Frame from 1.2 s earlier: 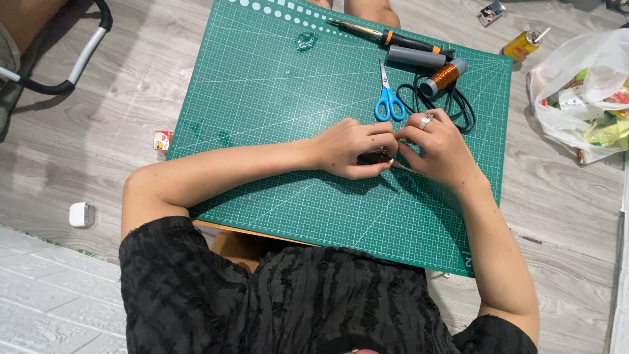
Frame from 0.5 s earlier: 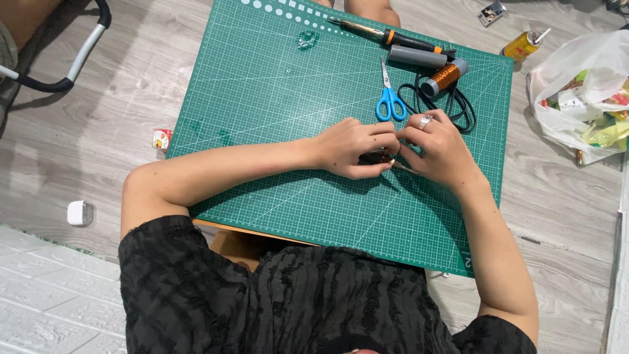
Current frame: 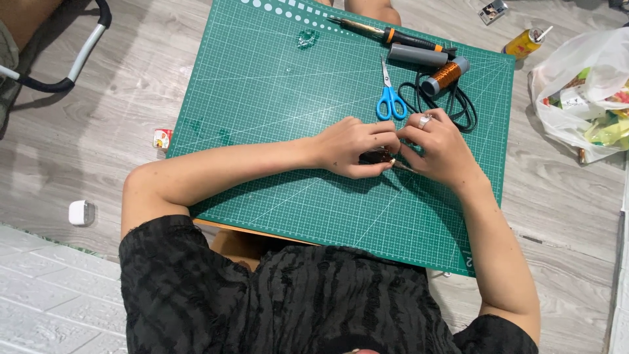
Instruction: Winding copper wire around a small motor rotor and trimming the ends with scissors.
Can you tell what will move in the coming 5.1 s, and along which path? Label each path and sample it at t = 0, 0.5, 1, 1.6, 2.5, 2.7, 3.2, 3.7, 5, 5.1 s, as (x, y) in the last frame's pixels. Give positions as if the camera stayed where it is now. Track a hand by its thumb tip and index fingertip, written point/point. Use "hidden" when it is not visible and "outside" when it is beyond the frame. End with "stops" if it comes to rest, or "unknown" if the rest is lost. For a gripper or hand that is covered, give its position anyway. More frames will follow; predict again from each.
small motor rotor with copper windings: (382, 156) (382, 157) (382, 157) (382, 157) (382, 155) (383, 156) (385, 146) (385, 134) (385, 163) (386, 164)
left hand: (390, 164)/(394, 151) (390, 165)/(394, 152) (391, 164)/(393, 152) (389, 164)/(394, 151) (390, 162)/(395, 144) (390, 162)/(396, 142) (392, 150)/(398, 139) (388, 133)/(392, 130) (390, 170)/(396, 157) (388, 167)/(394, 155)
right hand: (393, 142)/(400, 139) (396, 140)/(401, 136) (400, 137)/(406, 134) (400, 137)/(405, 135) (400, 134)/(409, 136) (402, 134)/(412, 136) (401, 139)/(407, 144) (403, 138)/(401, 139) (399, 146)/(407, 149) (401, 147)/(412, 152)

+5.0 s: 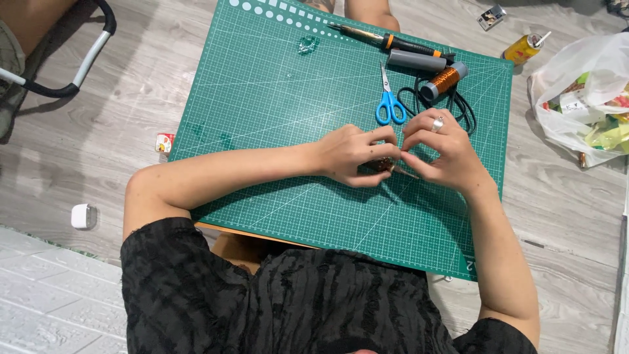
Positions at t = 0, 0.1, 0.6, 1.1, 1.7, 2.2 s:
small motor rotor with copper windings: (384, 164) (384, 165) (385, 160) (385, 156) (383, 146) (389, 147)
left hand: (388, 171)/(395, 159) (387, 169)/(393, 157) (394, 172)/(394, 155) (387, 175)/(397, 150) (390, 160)/(393, 141) (385, 144)/(402, 140)
right hand: (398, 148)/(406, 151) (400, 149)/(410, 153) (401, 145)/(413, 145) (398, 142)/(407, 141) (401, 134)/(412, 134) (402, 139)/(408, 139)

